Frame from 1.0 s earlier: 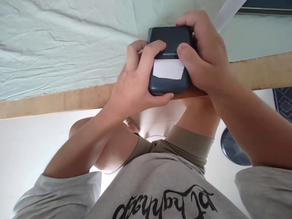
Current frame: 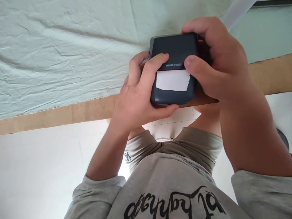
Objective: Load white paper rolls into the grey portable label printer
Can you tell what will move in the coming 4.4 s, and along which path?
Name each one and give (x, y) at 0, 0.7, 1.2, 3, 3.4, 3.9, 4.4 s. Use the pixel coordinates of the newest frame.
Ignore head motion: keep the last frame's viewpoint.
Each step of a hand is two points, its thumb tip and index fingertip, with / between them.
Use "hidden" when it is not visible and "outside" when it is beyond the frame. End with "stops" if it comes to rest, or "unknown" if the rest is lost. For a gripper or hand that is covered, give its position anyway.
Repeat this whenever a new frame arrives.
white paper roll with wide core: (173, 80) (173, 80) (173, 80) hidden (239, 30) (215, 36) (215, 36)
white paper roll with narrow core: (237, 11) (237, 11) (237, 11) (237, 11) (237, 11) (237, 11) (243, 1)
left hand: (164, 107)/(166, 56) (165, 107)/(155, 57) (166, 106)/(160, 66) (166, 92)/(156, 64) stops
right hand: (184, 65)/(174, 39) (182, 61)/(178, 38) (191, 48)/(181, 25) unknown

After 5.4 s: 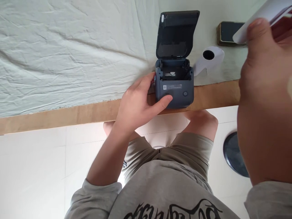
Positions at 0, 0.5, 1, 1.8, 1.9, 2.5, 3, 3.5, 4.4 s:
white paper roll with narrow core: (194, 53) (179, 61) (172, 78) (176, 79) (176, 79) (177, 84) stops
left hand: (169, 96)/(160, 76) (172, 98)/(159, 75) (170, 95)/(162, 78) (172, 85)/(165, 64) (172, 87)/(164, 64) (173, 87)/(175, 60) (180, 95)/(171, 76) (170, 112)/(162, 74) (172, 108)/(161, 81)

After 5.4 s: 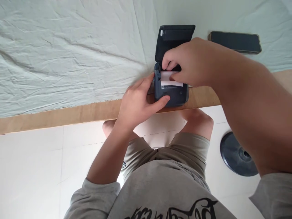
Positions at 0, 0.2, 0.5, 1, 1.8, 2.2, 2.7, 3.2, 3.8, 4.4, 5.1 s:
white paper roll with wide core: (199, 62) (199, 62) (199, 62) (199, 62) (199, 62) (198, 64) (196, 68) (192, 66) (184, 61) (175, 69) (173, 74)
white paper roll with narrow core: (170, 77) (172, 72) (175, 62) (246, 48) (228, 54) stops
left hand: (166, 97)/(156, 76) (167, 97)/(157, 76) (168, 98)/(158, 76) (170, 95)/(160, 76) (172, 94)/(160, 76) (171, 93)/(160, 75) (171, 95)/(159, 75) (170, 96)/(158, 75) (167, 97)/(157, 74) (168, 96)/(164, 73) (168, 97)/(165, 72)

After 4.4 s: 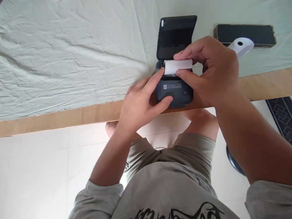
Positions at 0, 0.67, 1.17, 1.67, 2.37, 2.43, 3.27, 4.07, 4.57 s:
white paper roll with wide core: (178, 66) (176, 71) (175, 77) (177, 84) (177, 83) (177, 83) (177, 83) (177, 83) (175, 75)
left hand: (172, 96)/(166, 71) (171, 97)/(167, 70) (170, 96)/(169, 81) (170, 97)/(168, 86) (166, 97)/(165, 74) (165, 97)/(165, 75) (170, 111)/(160, 75) (171, 95)/(159, 76) (170, 96)/(158, 76)
right hand: (178, 70)/(177, 60) (180, 74)/(178, 74) (189, 58)/(190, 34) (201, 46)/(190, 36) (175, 71)/(171, 57) (175, 71)/(171, 57) (185, 51)/(181, 51) (187, 47)/(190, 38) (176, 77)/(168, 69)

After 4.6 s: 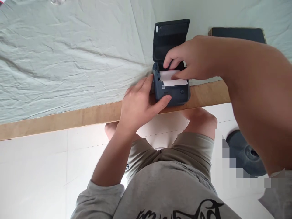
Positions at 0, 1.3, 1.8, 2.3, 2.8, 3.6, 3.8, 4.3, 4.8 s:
grey portable label printer: (172, 81) (171, 80) (174, 89) stops
white paper roll with wide core: (172, 76) (198, 61) stops
white paper roll with narrow core: (228, 50) (228, 50) (228, 53) (230, 51) (186, 72) (172, 85) (174, 86) (176, 88) (177, 94)
left hand: (169, 95)/(157, 77) (166, 108)/(163, 80) (166, 117)/(168, 92) (166, 116)/(169, 90) (173, 107)/(158, 71) (174, 103)/(158, 74) (170, 92)/(163, 78) (168, 95)/(163, 69) (166, 96)/(160, 65)
right hand: (174, 78)/(166, 70) (196, 69)/(202, 48) (211, 70)/(230, 35) (217, 63)/(236, 45) (183, 81)/(188, 70) (177, 88)/(177, 92) (181, 99)/(175, 97) (195, 82)/(192, 68) (201, 67)/(200, 57)

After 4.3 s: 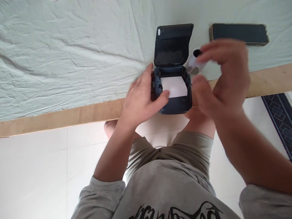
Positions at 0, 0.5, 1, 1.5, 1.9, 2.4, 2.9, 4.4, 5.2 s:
white paper roll with narrow core: (174, 86) (175, 92) (175, 92) (175, 92) (175, 92) (175, 92) (175, 92) (233, 54) (243, 56)
left hand: (166, 94)/(161, 66) (163, 94)/(158, 62) (169, 97)/(164, 84) (175, 101)/(161, 69) (172, 117)/(156, 77) (172, 116)/(158, 79) (166, 96)/(158, 82) (161, 92)/(162, 86) (160, 92)/(161, 83)
right hand: (192, 80)/(189, 65) (198, 64)/(198, 54) (175, 76)/(202, 81) (179, 74)/(198, 90) (178, 76)/(197, 88) (178, 76)/(197, 89) (184, 72)/(205, 70) (209, 64)/(219, 57) (187, 71)/(195, 41)

